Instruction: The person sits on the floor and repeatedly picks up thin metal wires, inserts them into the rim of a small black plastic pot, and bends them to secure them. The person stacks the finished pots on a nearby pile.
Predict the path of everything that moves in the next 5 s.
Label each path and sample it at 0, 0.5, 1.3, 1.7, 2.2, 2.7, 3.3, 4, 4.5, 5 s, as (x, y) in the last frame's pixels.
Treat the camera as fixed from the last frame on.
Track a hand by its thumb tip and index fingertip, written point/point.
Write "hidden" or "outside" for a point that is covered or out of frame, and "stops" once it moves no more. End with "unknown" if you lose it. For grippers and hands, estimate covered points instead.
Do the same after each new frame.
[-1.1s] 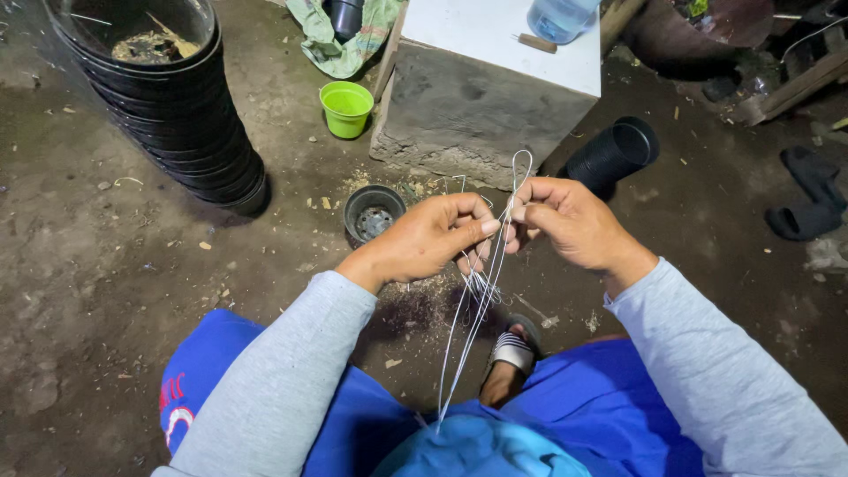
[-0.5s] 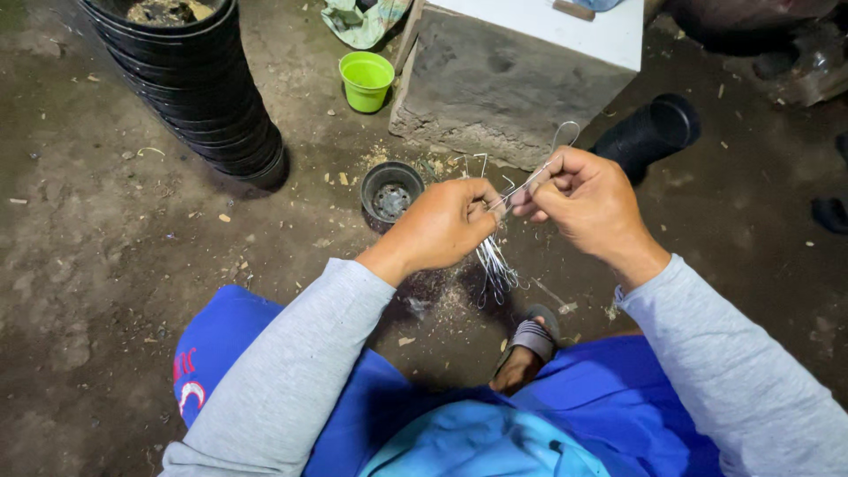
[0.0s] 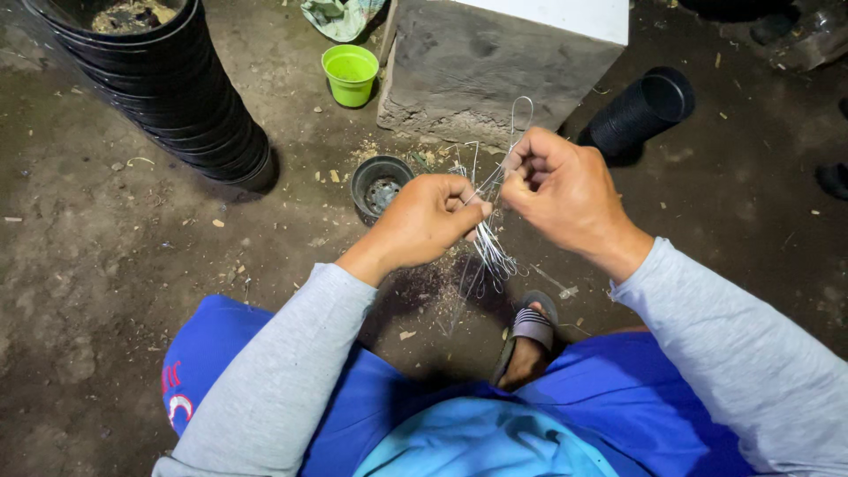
thin metal wire hanger: (493, 186) (499, 188) (434, 155) (436, 133) (482, 83) (520, 62) (500, 61) (511, 62) (517, 57) (502, 62)
left hand: (487, 213)/(475, 226) (472, 200)/(463, 201) (363, 80)/(385, 109) (343, 64)/(367, 70) (395, 206)/(389, 195) (399, 197)/(403, 197) (400, 196)/(402, 188) (400, 216)/(404, 208) (408, 212)/(410, 207) (400, 210)/(413, 194)
right hand: (506, 183)/(512, 175) (502, 184)/(496, 183) (501, 210)/(503, 206) (522, 179)/(516, 176) (517, 166)/(515, 162) (525, 152)/(523, 146) (524, 142)/(522, 135) (530, 147)/(528, 140) (529, 150)/(529, 143) (524, 153)/(524, 149)

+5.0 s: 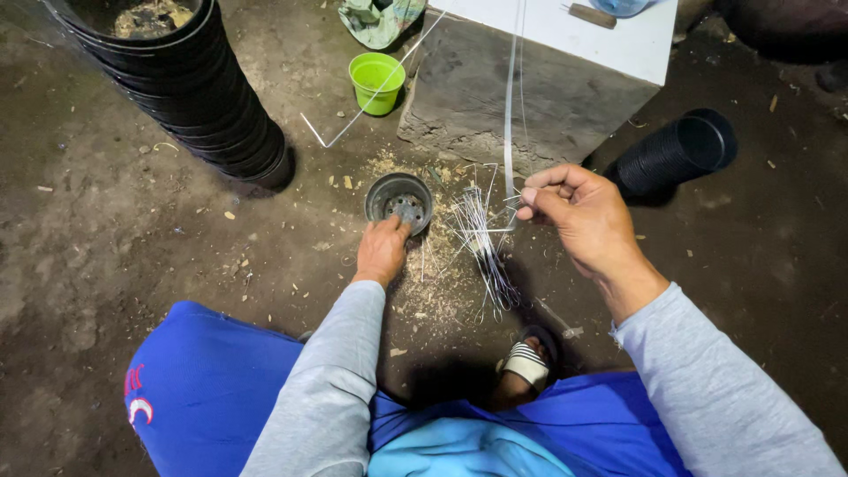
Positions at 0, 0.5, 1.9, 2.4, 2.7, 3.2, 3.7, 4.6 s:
thin metal wire hanger: (515, 95) (517, 97) (490, 78) (523, 71) (493, 85) (551, 79) (488, 86) (602, 99)
small black plastic pot: (399, 204) (399, 219) (461, 239) (560, 284) (630, 314) (558, 324) (523, 316) (545, 311)
short stack of black plastic pots: hidden (413, 243) (427, 274) (425, 296) stops
left hand: (401, 229)/(417, 214) (412, 237)/(411, 219) (433, 225)/(429, 210) (477, 225)/(484, 214) (503, 247)/(501, 235) (494, 260)/(505, 257) (499, 265)/(505, 256) (485, 290)/(494, 270)
right hand: (529, 192)/(529, 187) (528, 193)/(528, 187) (512, 192)/(509, 186) (531, 183)/(532, 179) (549, 180)/(552, 171) (546, 187)/(549, 180) (535, 194)/(540, 188) (583, 176)/(583, 169)

